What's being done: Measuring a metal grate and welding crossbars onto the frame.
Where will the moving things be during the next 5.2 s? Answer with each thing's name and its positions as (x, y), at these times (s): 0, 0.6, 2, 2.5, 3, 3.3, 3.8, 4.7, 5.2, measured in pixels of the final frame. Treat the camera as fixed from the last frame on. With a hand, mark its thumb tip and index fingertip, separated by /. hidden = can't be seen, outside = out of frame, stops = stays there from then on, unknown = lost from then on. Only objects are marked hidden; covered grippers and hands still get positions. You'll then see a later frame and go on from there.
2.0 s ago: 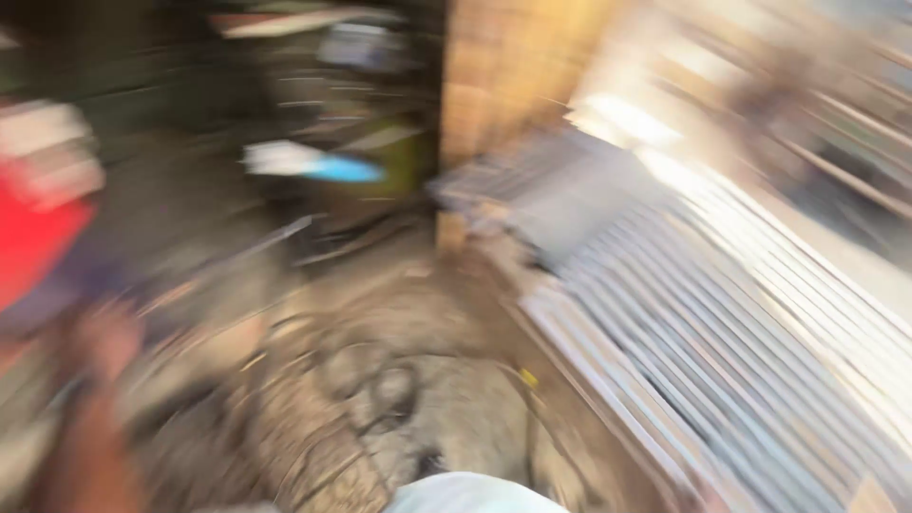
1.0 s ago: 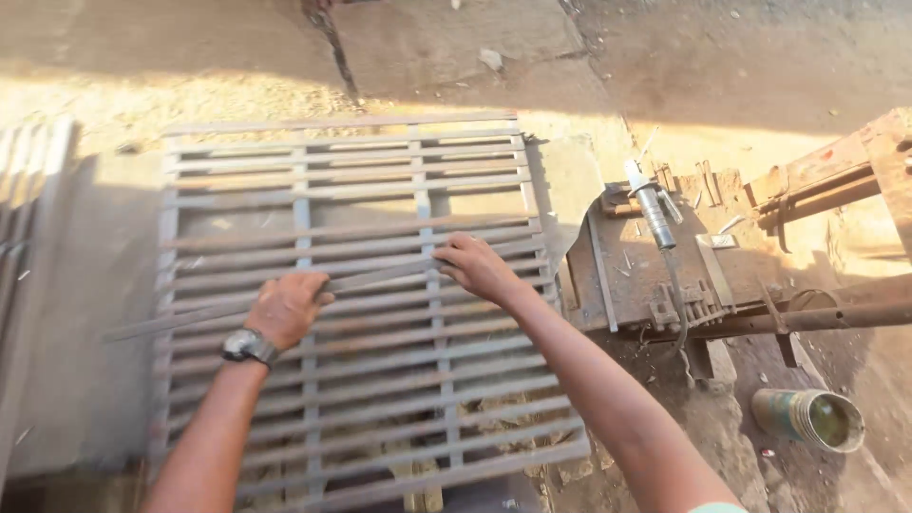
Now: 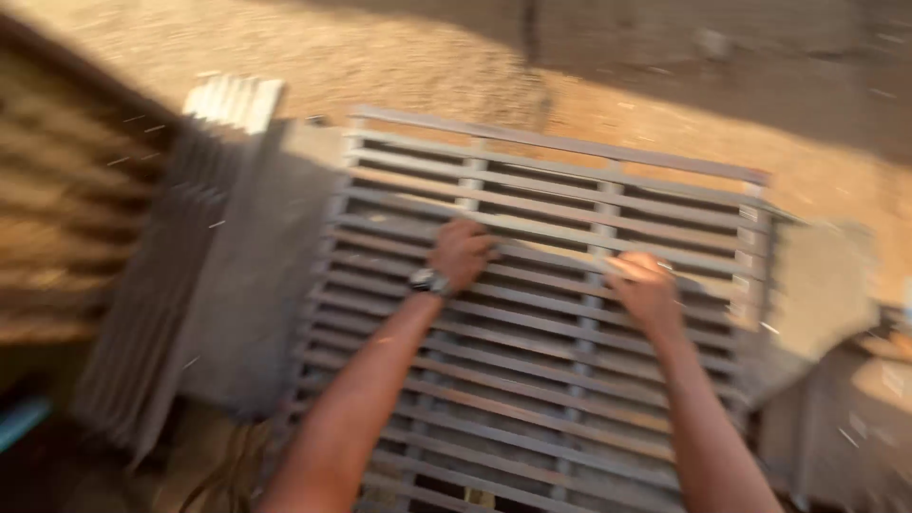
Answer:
long square steel bar: (549, 256) (550, 256) (520, 215) stops
left hand: (495, 251)/(496, 241) (331, 229)/(319, 215) (354, 349)/(333, 325) (525, 454)/(534, 422) outside outside (585, 445)/(586, 452) (590, 474)/(601, 467) (586, 476)/(599, 464)
right hand: (609, 277)/(611, 260) (771, 297)/(796, 291) outside unknown

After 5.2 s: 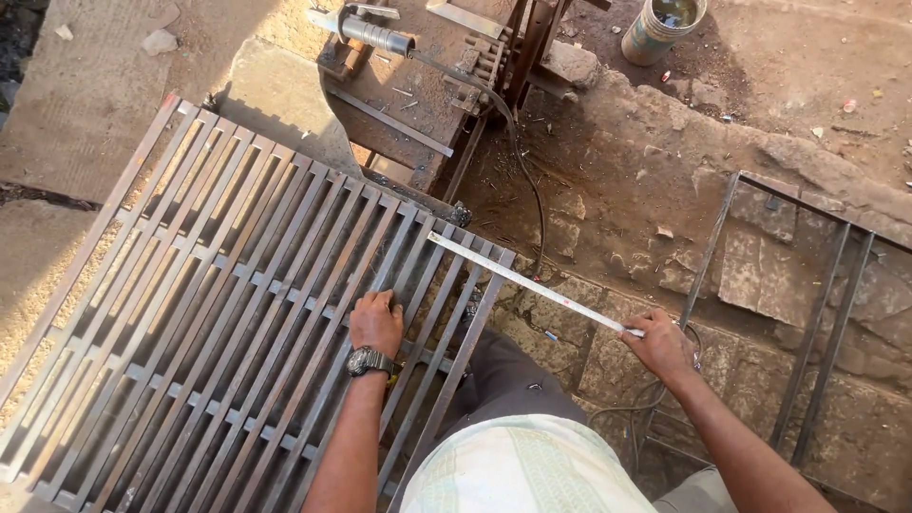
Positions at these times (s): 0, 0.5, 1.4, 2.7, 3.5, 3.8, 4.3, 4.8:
white and green tape measure: (637, 335) (639, 333) (560, 288) (555, 288) (570, 291) (604, 307) (617, 328) (622, 342)
left hand: (398, 306)/(391, 292) (399, 305)/(392, 293) (402, 308)/(396, 295) (405, 306)/(398, 293) (388, 281)/(368, 265) (386, 280)/(345, 256) (401, 295)/(352, 268) (421, 313)/(381, 283)
right hand: (620, 338)/(627, 327) (623, 338)/(629, 327) (544, 294)/(549, 285) (538, 293)/(545, 285) (555, 295)/(561, 285) (586, 308)/(595, 298) (598, 330)/(608, 321) (601, 342)/(610, 332)

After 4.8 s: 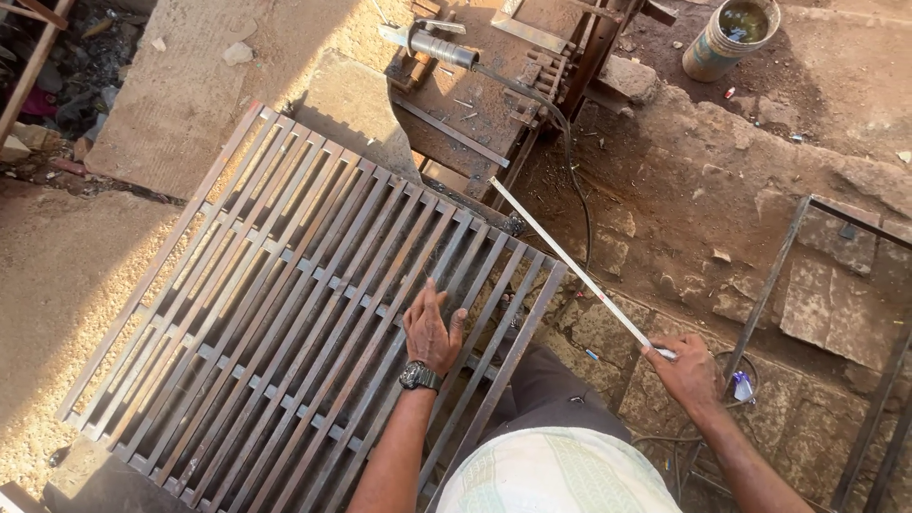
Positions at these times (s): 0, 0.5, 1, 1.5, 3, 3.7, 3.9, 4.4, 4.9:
white and green tape measure: (665, 353) (670, 362) (671, 381) (744, 415) (734, 376) (725, 373) (719, 365) (725, 367) (704, 352)
left hand: (462, 310)/(425, 278) (480, 322)/(450, 288) (494, 334)/(470, 297) (497, 328)/(489, 305) (481, 317)/(474, 300) (464, 308)/(453, 289) (466, 307)/(457, 293) (464, 303)/(454, 290) (451, 300)/(443, 286)
right hand: (643, 351)/(652, 342) (650, 360)/(660, 351) (651, 376)/(660, 368) (722, 413)/(729, 401) (714, 380)/(723, 367) (704, 374)/(714, 364) (697, 368)/(709, 357) (703, 371)/(712, 359) (686, 355)/(694, 344)

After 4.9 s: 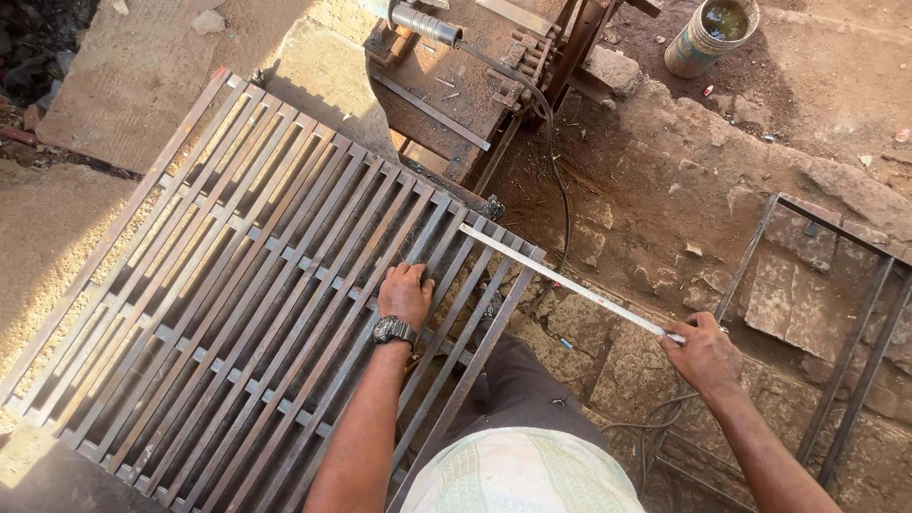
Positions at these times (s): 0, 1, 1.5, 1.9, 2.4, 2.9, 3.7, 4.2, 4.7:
white and green tape measure: (678, 339) (660, 327) (658, 327) (663, 326) (643, 318) (645, 317) (627, 306) (628, 308) (614, 300)
left hand: (431, 283)/(423, 269) (414, 271)/(406, 261) (415, 271)/(406, 261) (404, 262)/(393, 255) (399, 262)/(392, 253) (398, 261)/(390, 251) (381, 256)/(376, 245) (380, 256)/(375, 245) (366, 248)/(358, 236)
right hand: (661, 343)/(669, 332) (645, 332)/(655, 319) (641, 331)/(652, 318) (644, 329)/(653, 319) (627, 324)/(636, 310) (628, 321)/(636, 310) (612, 313)/(619, 300) (614, 313)/(620, 302) (600, 306)/(607, 296)

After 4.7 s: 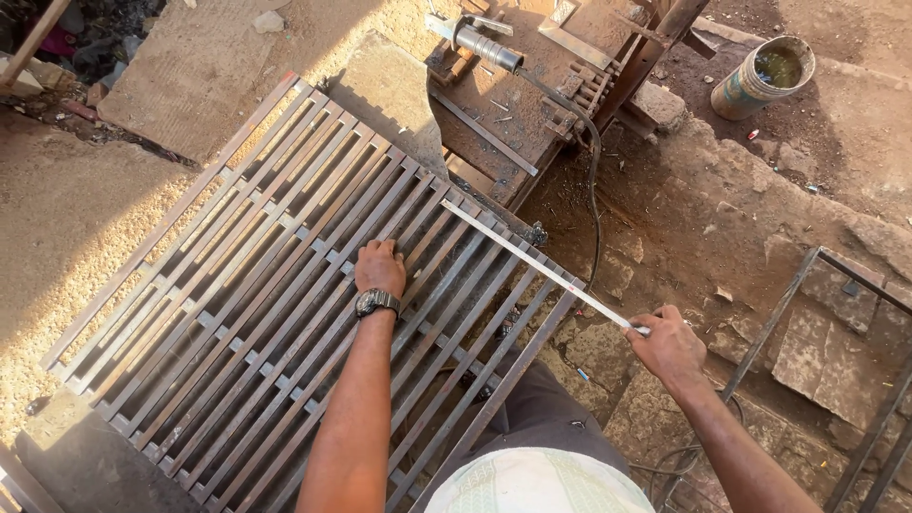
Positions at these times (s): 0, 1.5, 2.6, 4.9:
white and green tape measure: (641, 331) (642, 332) (622, 315) (454, 115)
welding electrode holder: (477, 43) (477, 43) (477, 43) outside
right hand: (626, 335)/(634, 325) (625, 335)/(632, 326) (604, 322)/(613, 315) (418, 33)/outside

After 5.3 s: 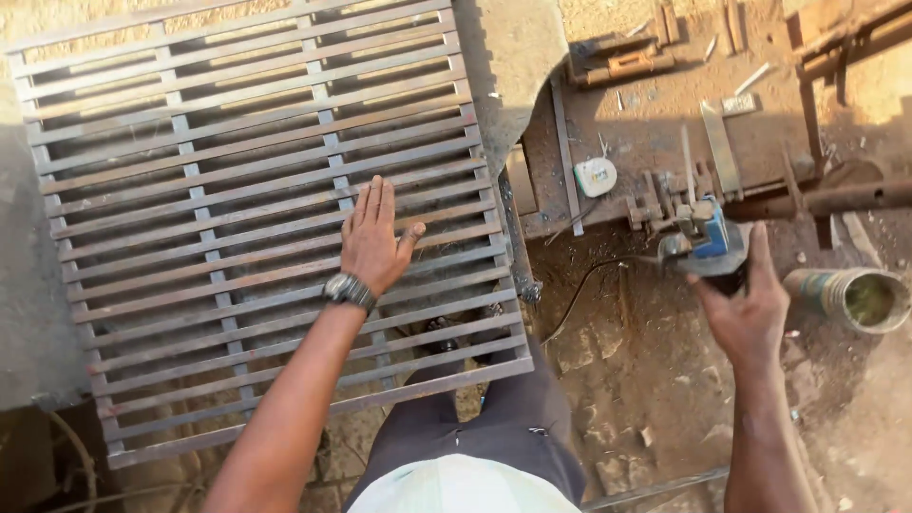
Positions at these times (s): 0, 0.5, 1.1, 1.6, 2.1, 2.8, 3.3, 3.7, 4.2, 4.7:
welding electrode holder: (712, 249) (601, 295) (567, 269) (565, 248) (563, 248) (561, 251) (569, 259) stops
right hand: (687, 269)/(748, 226) (611, 283)/(590, 280) (540, 280)/(547, 254) (527, 284)/(551, 245) (523, 284)/(555, 238) (521, 286)/(554, 240) (537, 292)/(552, 257) (533, 298)/(558, 255) stops

